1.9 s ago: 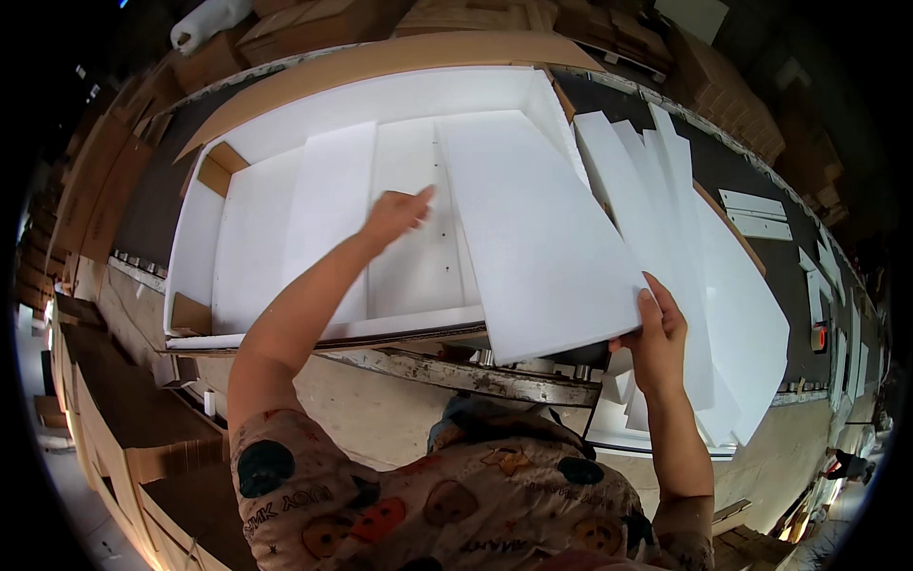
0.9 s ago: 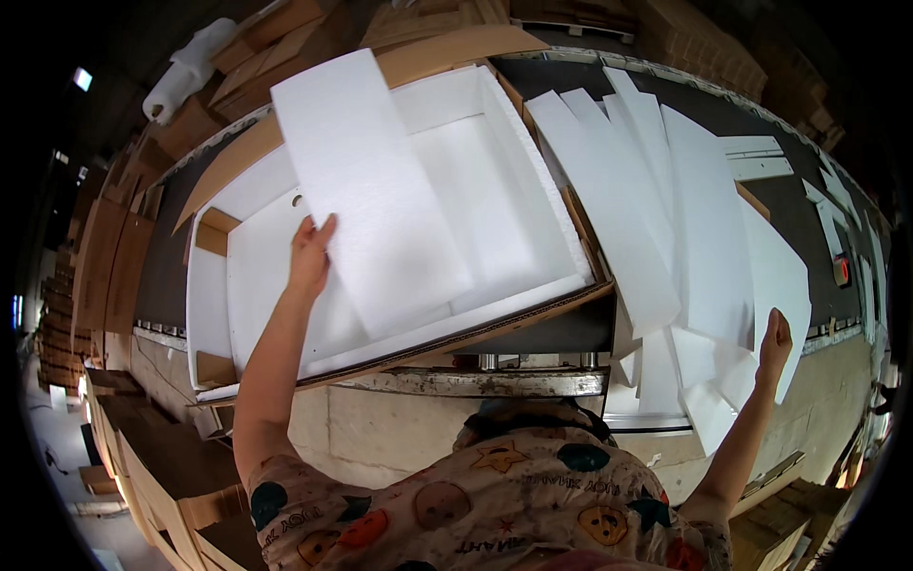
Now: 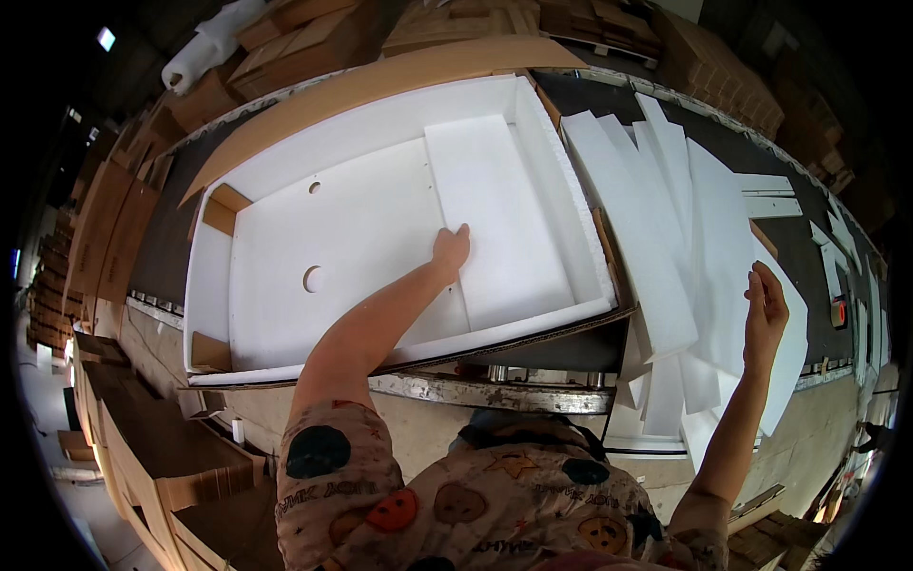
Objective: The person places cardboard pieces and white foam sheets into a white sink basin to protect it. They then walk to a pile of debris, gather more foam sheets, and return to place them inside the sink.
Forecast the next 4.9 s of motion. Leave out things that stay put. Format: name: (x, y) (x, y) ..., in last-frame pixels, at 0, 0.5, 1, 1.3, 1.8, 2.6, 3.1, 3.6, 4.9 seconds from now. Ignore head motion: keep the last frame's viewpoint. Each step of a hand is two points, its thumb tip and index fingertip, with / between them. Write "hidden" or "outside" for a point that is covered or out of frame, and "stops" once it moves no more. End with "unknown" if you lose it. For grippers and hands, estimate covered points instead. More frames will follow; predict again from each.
wide white foam sheet: (720, 236) (720, 236) (737, 189) (733, 199) (720, 222) (697, 221) (708, 229) (700, 188) (700, 188)
stack of long white foam strips: (642, 228) (642, 228) (642, 228) (642, 228) (642, 228) (654, 247) (653, 245) (683, 259) (676, 240)
left hand: (467, 227)/(452, 235) (476, 229)/(460, 240) (513, 252)/(504, 218) (503, 257)/(499, 222) (502, 247)/(493, 215) (670, 291)/(650, 235) (686, 297)/(663, 245) (704, 295)/(697, 260) (689, 320)/(698, 288)
right hand: (756, 277)/(755, 265) (724, 263)/(737, 243) (734, 246)/(752, 224) (727, 268)/(739, 253) (714, 283)/(718, 278) (724, 290)/(738, 277) (766, 282)/(766, 285) (771, 412)/(777, 409) (746, 420)/(741, 423)

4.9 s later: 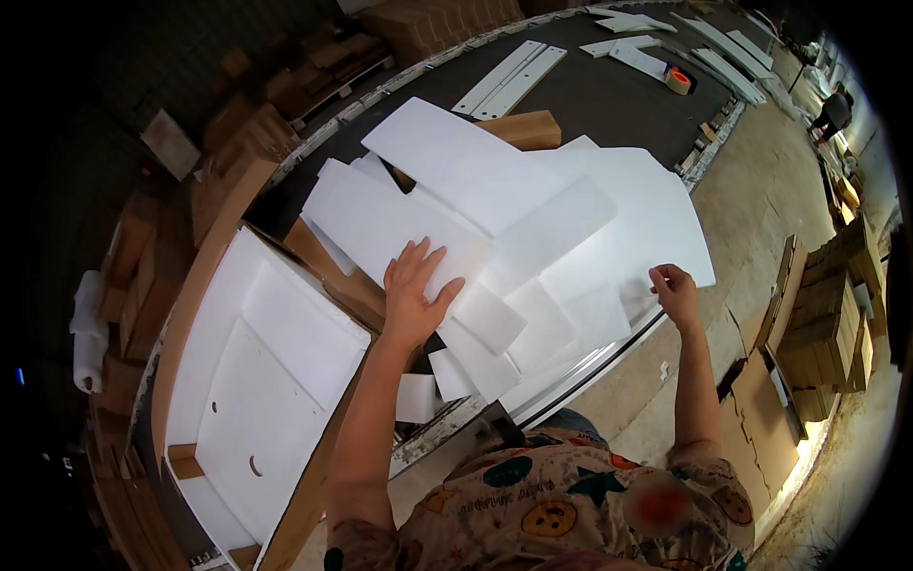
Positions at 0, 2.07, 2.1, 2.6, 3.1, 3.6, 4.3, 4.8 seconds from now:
wide white foam sheet: (297, 325) (297, 325) (297, 325) (297, 325) (297, 325) (324, 327) (312, 336) (315, 336)
stack of long white foam strips: (399, 236) (397, 217) (394, 214) (362, 233) stops
long narrow taped cardboard box: (516, 133) (540, 190) (542, 194) (532, 192) (588, 192) stops
left hand: (460, 284)/(444, 252) (478, 273)/(466, 239) (478, 272)/(466, 239) (460, 348)/(441, 325) (281, 477)/(276, 465) (325, 427)/(311, 403) (357, 427)/(352, 389) (363, 429)/(355, 391)
right hand: (652, 272)/(653, 277) (614, 207)/(610, 167) (606, 214)/(603, 172) (581, 217)/(578, 173) (302, 388)/(283, 366) (307, 308)/(309, 286) (307, 309)/(318, 282) (289, 279)/(299, 257)

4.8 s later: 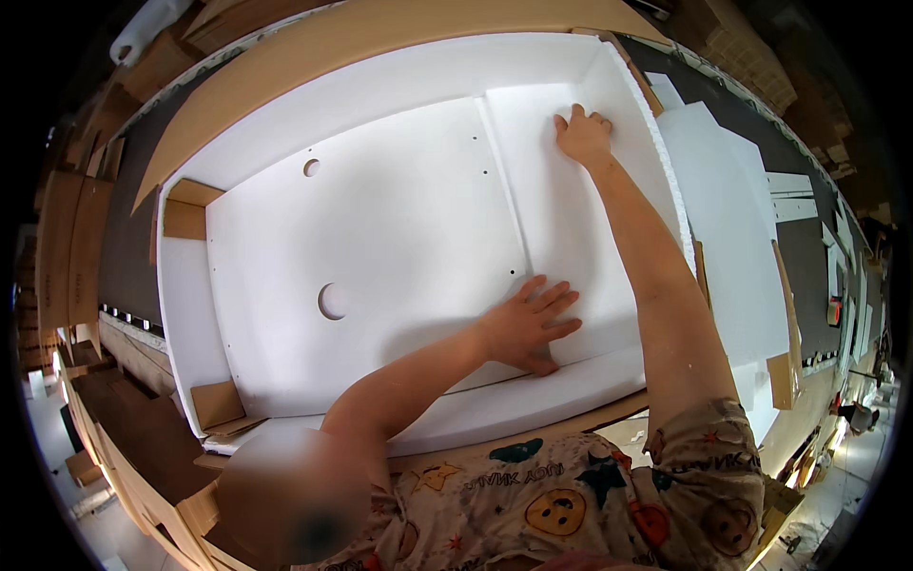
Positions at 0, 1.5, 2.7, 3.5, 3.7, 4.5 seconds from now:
flat creased cardboard piece: hidden (152, 349) (174, 310) (109, 284) (88, 292) (313, 219)
large foam-lined cardboard box: (407, 236) (407, 236) (362, 230) (402, 237) (418, 213) (418, 213)
left hand: (551, 368)/(574, 324) (436, 341)/(429, 314) (187, 324)/(171, 316) (111, 293)/(97, 294) (89, 314)/(79, 309) (222, 241)/(226, 187)
right hand: (556, 121)/(580, 114) (575, 226)/(566, 181) (613, 326)/(620, 326) (641, 398)/(649, 380) (497, 436)/(529, 422) (581, 472)/(579, 460)

